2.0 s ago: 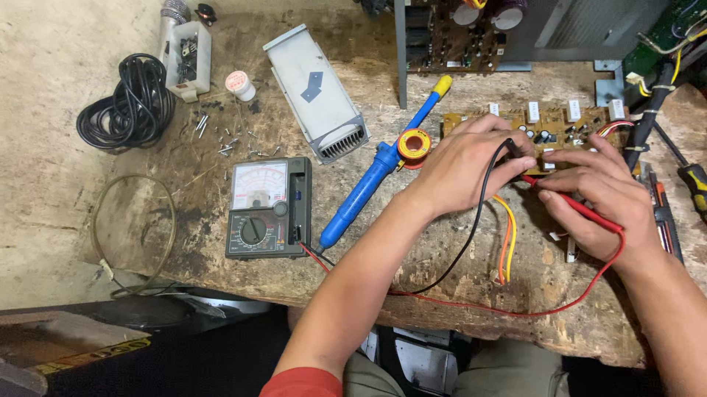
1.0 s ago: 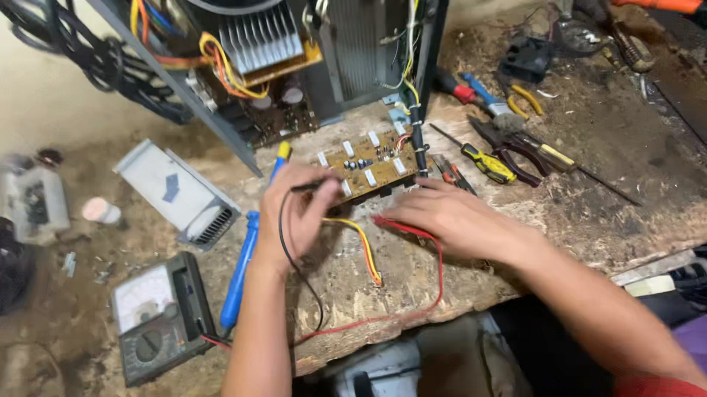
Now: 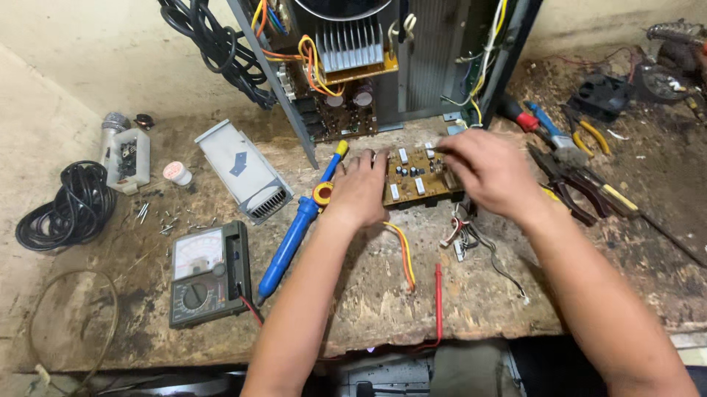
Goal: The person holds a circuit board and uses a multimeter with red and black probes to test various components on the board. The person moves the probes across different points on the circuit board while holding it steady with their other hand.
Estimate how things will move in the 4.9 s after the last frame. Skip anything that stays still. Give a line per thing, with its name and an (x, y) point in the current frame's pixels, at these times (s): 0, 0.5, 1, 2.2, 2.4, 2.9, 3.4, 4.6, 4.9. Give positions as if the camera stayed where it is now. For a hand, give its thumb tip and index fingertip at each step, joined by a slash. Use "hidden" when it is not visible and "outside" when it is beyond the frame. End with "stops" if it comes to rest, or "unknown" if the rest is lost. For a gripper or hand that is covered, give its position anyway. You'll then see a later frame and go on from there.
black and orange utility knife: (474, 147) (482, 152) (481, 153) (489, 158) (498, 161) (504, 160) (546, 159) (525, 164) (526, 162)
left hand: (388, 222)/(384, 153) (385, 192)/(379, 164) (385, 190)/(377, 161) stops
right hand: (442, 158)/(438, 144) (422, 177)/(415, 174) (420, 176)/(412, 173) (422, 173)/(412, 174) (427, 167)/(416, 164) (431, 172)/(422, 168) (460, 147)/(456, 136) (497, 182)/(505, 155) (490, 155)/(488, 162)

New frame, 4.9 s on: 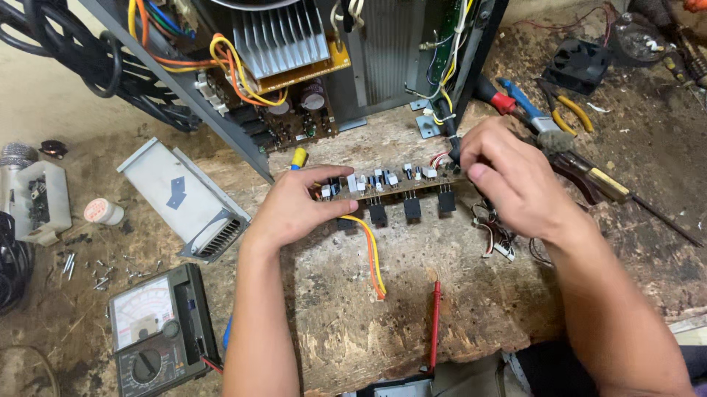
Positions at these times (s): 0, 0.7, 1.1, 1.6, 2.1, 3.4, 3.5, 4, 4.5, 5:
right hand: (476, 167)/(472, 172) (428, 185)/(422, 180) (426, 187)/(419, 184) (425, 184)/(417, 178) (428, 176)/(420, 171) (432, 184)/(430, 186) (430, 182)/(427, 180) (432, 182)/(434, 182) (431, 181)/(431, 179) (432, 178)/(431, 177)

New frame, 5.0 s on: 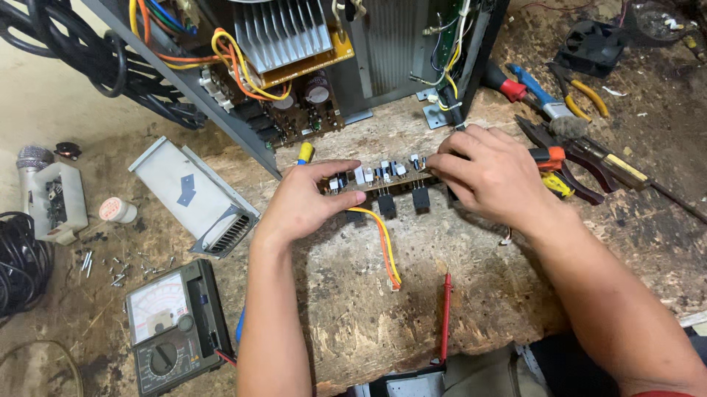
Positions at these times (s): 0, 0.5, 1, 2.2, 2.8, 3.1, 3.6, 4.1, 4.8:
brown circuit board: (398, 178) (398, 177) (393, 179) (349, 183) (351, 186) stops
black and orange utility knife: (536, 154) (535, 150) (535, 156) (441, 170) (447, 170) (452, 171) stops
left hand: (362, 198)/(359, 166) (360, 199)/(359, 166) (348, 202)/(347, 153) (344, 200)/(344, 166) (343, 198)/(348, 172) stops
right hand: (439, 169)/(438, 168) (438, 168)/(437, 168) (438, 165)/(438, 162) (350, 185)/(351, 183) (356, 183)/(357, 179) (358, 184)/(359, 180) (361, 183)/(360, 177) (363, 183)/(365, 182) (363, 189)/(367, 188)

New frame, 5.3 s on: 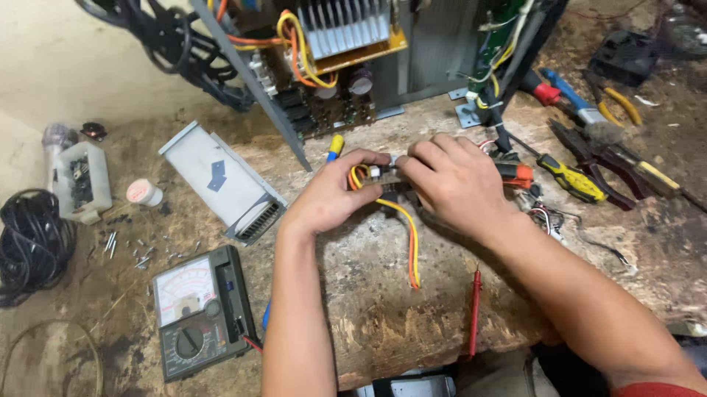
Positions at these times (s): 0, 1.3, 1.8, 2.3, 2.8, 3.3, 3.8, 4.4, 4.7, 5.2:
brown circuit board: (397, 176) (447, 169) stops
black and orange utility knife: (506, 172) (625, 144) (622, 137) (619, 139) (624, 145) (624, 143) (624, 145) (622, 143) (622, 143) (636, 158)
right hand: (408, 170)/(406, 168) (522, 156)/(521, 155) (519, 156)/(519, 155) (514, 159)/(515, 158) (513, 156)/(515, 155) (511, 155)/(512, 154) (506, 155)/(508, 155) (507, 155)/(509, 154) (510, 158)/(511, 156) (547, 132)/(550, 128)

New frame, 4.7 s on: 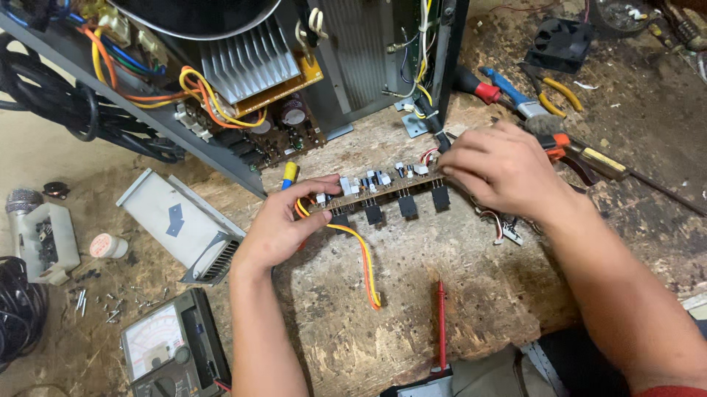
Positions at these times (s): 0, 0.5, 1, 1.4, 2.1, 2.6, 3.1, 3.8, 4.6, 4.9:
brown circuit board: (387, 186) (388, 186) (398, 199) (391, 205) (379, 197) (393, 202) (376, 183) (337, 192) stops
black and orange utility knife: (545, 142) (565, 152) (586, 167) (593, 173) (483, 174) (482, 168) (498, 155) (414, 129) (393, 111) (394, 119)
left hand: (331, 215)/(339, 190) (330, 216)/(340, 195) (344, 250)/(364, 233) (319, 226)/(290, 211) (306, 204)/(297, 204) (326, 200)/(316, 196) (311, 210)/(308, 195) (300, 218)/(300, 204) (294, 212)/(296, 199) (292, 211)/(294, 199)
right hand: (445, 169)/(447, 166) (479, 137)/(483, 132) (501, 118)/(500, 110) (482, 150)/(480, 146) (464, 198)/(470, 176) (461, 188)/(473, 173) (470, 178)/(485, 153) (336, 182)/(322, 176) (342, 179)/(324, 181) (335, 177)/(321, 175)

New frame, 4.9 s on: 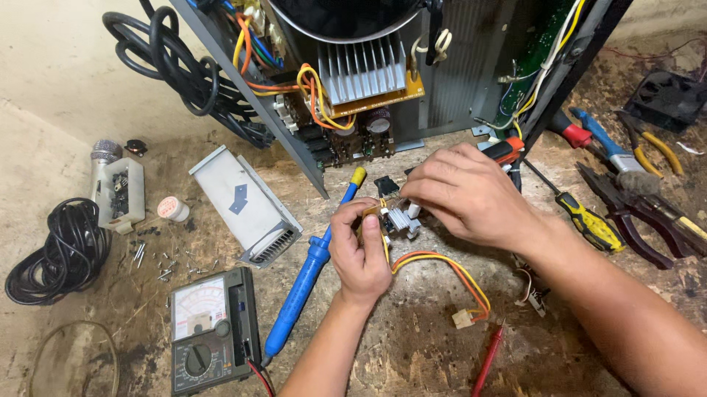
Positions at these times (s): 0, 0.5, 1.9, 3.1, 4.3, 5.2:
left hand: (368, 220)/(369, 207) (368, 216)/(370, 209) (366, 213)/(369, 206) (371, 205)/(382, 196) (366, 198)/(382, 197) (367, 199)/(383, 199)
right hand: (418, 195)/(404, 190) (416, 191)/(407, 191) (419, 192)/(412, 190) (424, 197)/(417, 194) (429, 192)/(420, 191) (418, 193)/(406, 192)

